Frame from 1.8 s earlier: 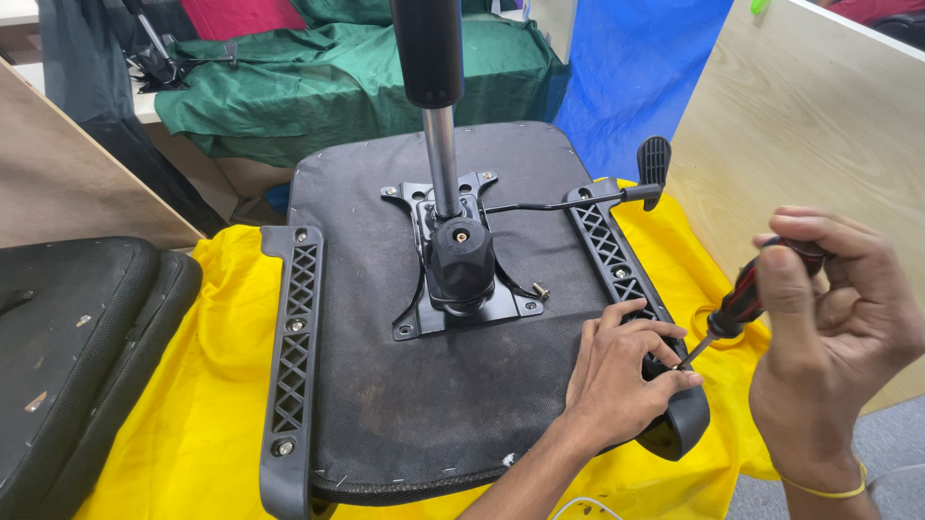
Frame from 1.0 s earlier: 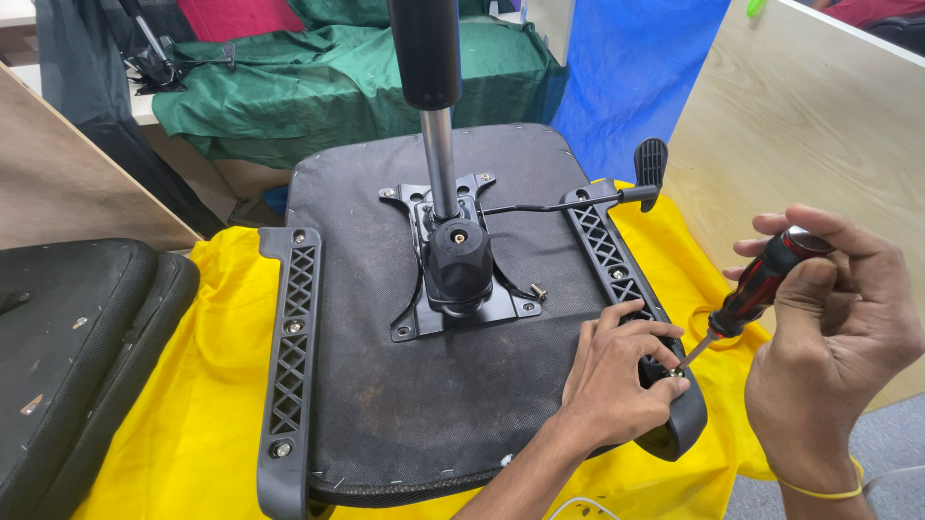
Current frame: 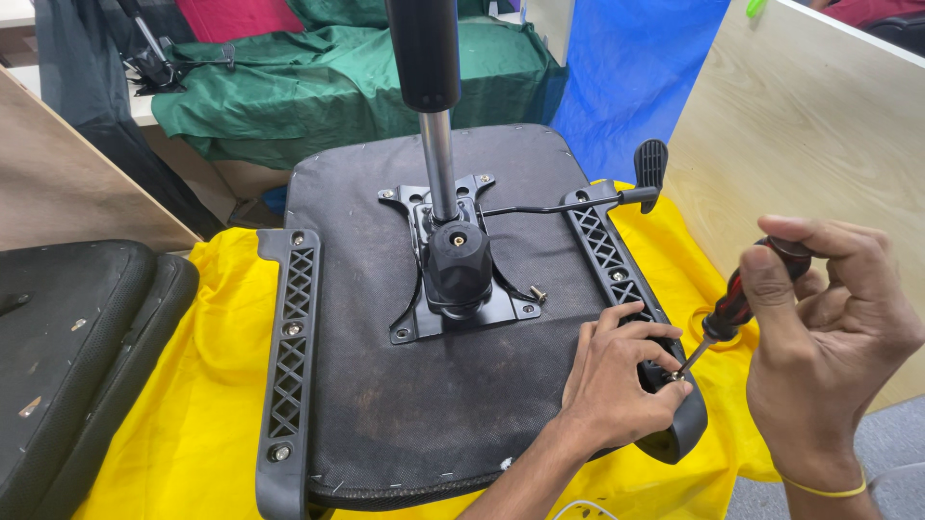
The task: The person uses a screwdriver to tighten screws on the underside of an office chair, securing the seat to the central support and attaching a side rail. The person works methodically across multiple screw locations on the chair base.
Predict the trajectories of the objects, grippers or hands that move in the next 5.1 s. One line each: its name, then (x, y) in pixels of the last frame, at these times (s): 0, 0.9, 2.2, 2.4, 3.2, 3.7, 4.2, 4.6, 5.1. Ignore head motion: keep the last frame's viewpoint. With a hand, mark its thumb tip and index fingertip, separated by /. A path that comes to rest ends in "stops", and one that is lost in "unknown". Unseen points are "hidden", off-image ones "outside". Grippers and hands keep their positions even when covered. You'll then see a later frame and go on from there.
red and black screwdriver: (737, 300) (749, 292) (788, 268) (774, 265) (697, 206) (674, 203) (663, 206) stops
metal screw: (676, 376) (675, 365) (515, 295) (547, 279) (532, 278) stops
left hand: (681, 395)/(675, 381) (692, 381)/(664, 372) (526, 318)/(531, 305) (534, 310)/(550, 287) (625, 274)/(621, 247) (624, 277)/(621, 265) stops
right hand: (760, 248)/(780, 231) (822, 237)/(805, 218) (783, 253)/(890, 204) (765, 245)/(872, 199) (691, 176)/(760, 133) (666, 179)/(702, 133) (665, 180)/(687, 133) (670, 188)/(670, 141) (677, 180)/(678, 142)

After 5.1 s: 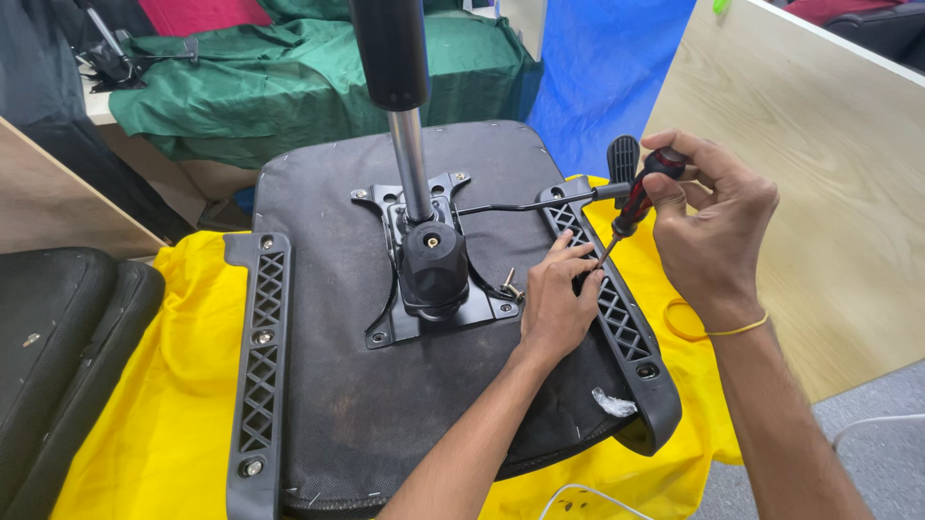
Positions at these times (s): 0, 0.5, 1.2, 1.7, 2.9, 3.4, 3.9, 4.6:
right hand: (647, 179)/(647, 142) (626, 168)/(636, 140) (637, 157)/(638, 140) (654, 155)/(633, 143) (661, 149)/(637, 148) (659, 147)/(638, 138) (652, 151)/(642, 135) (681, 146)/(650, 133)

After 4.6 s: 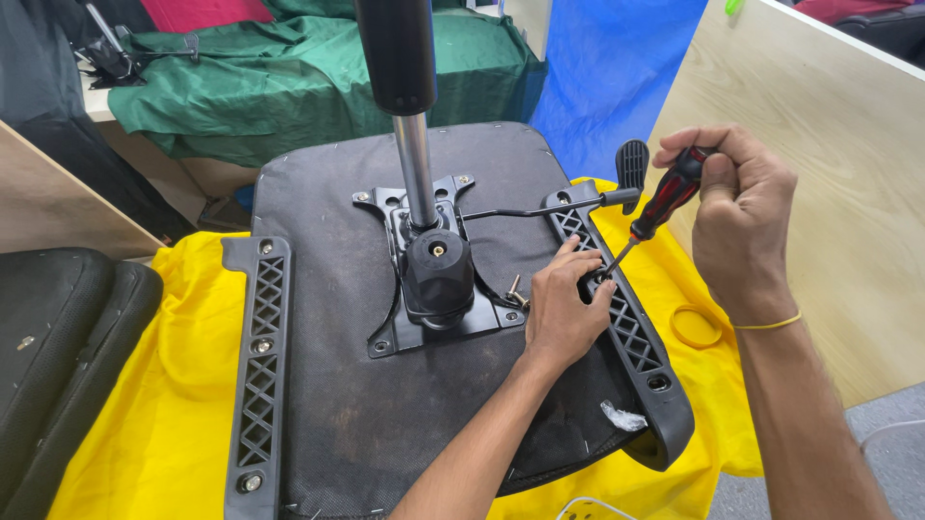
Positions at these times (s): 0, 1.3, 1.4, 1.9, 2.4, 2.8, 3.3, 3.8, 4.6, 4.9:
left hand: (609, 284)/(600, 263) (606, 278)/(607, 261) (605, 278)/(607, 263) (608, 280)/(609, 265) (612, 275)/(611, 260) (618, 271)/(610, 268) (619, 270)/(610, 260) (620, 270)/(613, 261) (627, 273)/(603, 260) (619, 269)/(609, 268)
right hand: (700, 150)/(668, 137) (689, 142)/(669, 140) (684, 154)/(674, 135) (691, 151)/(677, 138) (678, 154)/(672, 141) (671, 153)/(665, 126) (658, 151)/(659, 118) (670, 154)/(666, 124) (645, 160)/(660, 126) (668, 157)/(671, 122)

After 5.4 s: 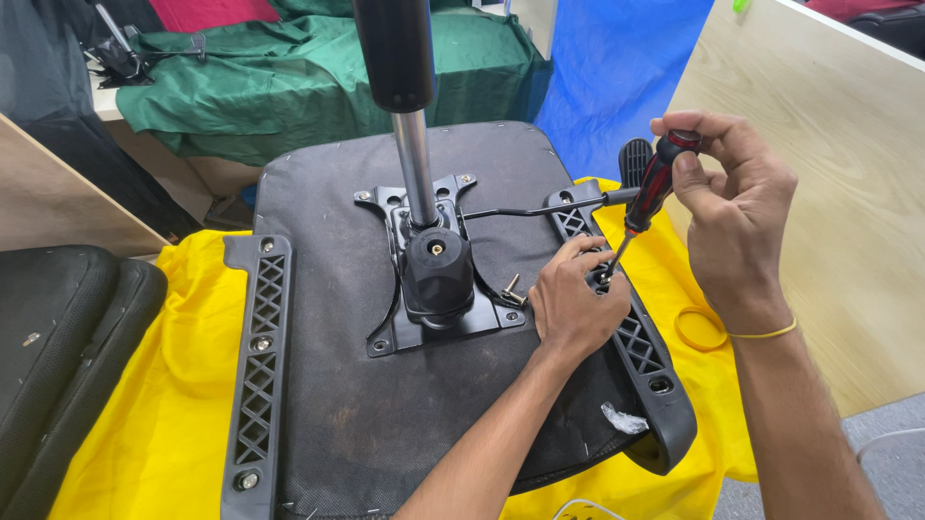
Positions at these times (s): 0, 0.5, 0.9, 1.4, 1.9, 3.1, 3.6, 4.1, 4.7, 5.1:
red and black screwdriver: (646, 201) (648, 199) (647, 200) (649, 204) (654, 202) (647, 191) (539, 191) (615, 183) (672, 187) (673, 192)
left hand: (617, 279)/(613, 258) (622, 277)/(612, 259) (624, 275)/(606, 278) (622, 273)/(611, 272) (623, 270)/(612, 268) (625, 272)/(612, 271) (611, 269)/(598, 277) (626, 276)/(606, 285) (625, 281)/(608, 264) (623, 282)/(610, 268)
right hand: (676, 156)/(672, 125) (664, 156)/(677, 120) (656, 152)/(669, 122) (662, 153)/(670, 122) (676, 145)/(675, 119) (670, 146)/(676, 135) (558, 231)/(570, 171) (610, 220)/(615, 190) (651, 220)/(655, 182) (650, 226)/(655, 184)

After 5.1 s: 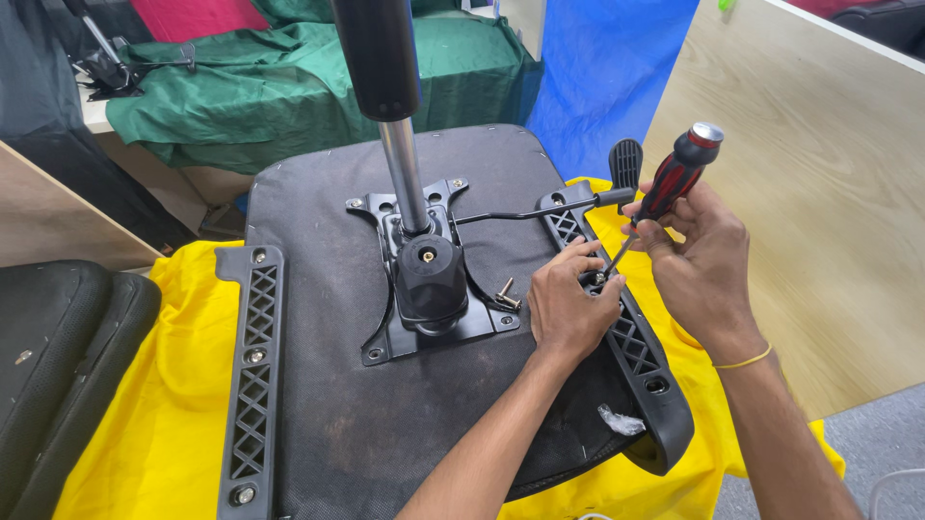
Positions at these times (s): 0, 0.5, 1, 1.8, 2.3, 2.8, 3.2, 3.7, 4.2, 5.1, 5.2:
red and black screwdriver: (663, 192) (661, 193) (657, 184) (650, 196) (647, 197) (650, 200) (653, 201) (655, 198) (667, 220) (649, 193) (646, 193)
right hand: (641, 226)/(645, 184) (642, 228)/(643, 189) (634, 190)/(688, 110) (664, 152)/(669, 108) (671, 141)/(680, 121) (682, 139)/(684, 121) (702, 138)/(687, 124) (697, 141)/(686, 119) (674, 152)/(682, 123) (670, 140)/(677, 110) (663, 140)/(676, 111)

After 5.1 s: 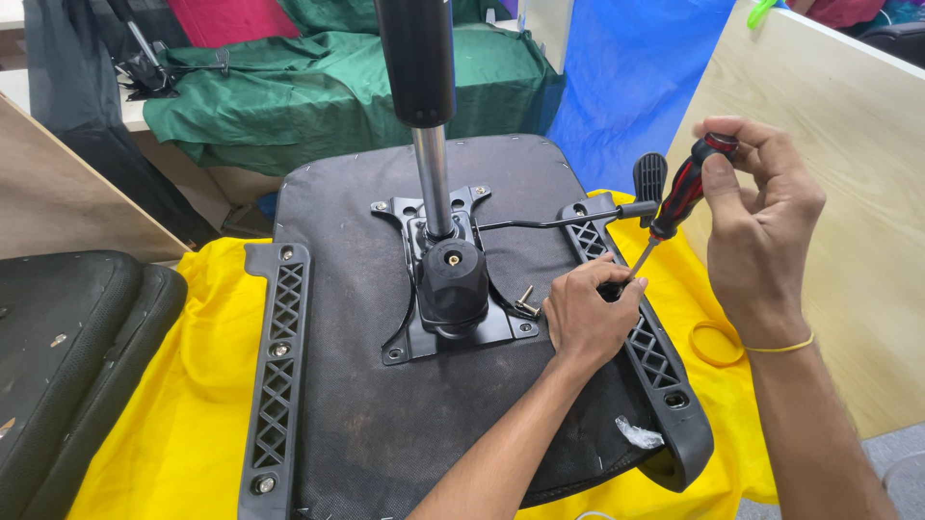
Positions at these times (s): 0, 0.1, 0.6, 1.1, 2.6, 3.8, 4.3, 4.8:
red and black screwdriver: (676, 205) (673, 205) (678, 207) (673, 202) (669, 212) (659, 215) (637, 222) (619, 219)
left hand: (638, 285)/(631, 277) (637, 287)/(631, 277) (633, 283)/(631, 278) (630, 290)/(621, 284) (631, 291)/(621, 292) (631, 286)/(621, 283) (641, 296)/(614, 284) (619, 286)/(609, 279)
right hand: (699, 154)/(708, 124) (693, 154)/(706, 126) (713, 154)/(716, 131) (674, 174)/(704, 123) (683, 189)/(688, 139) (664, 193)/(681, 130) (643, 208)/(647, 146) (627, 212)/(625, 157)

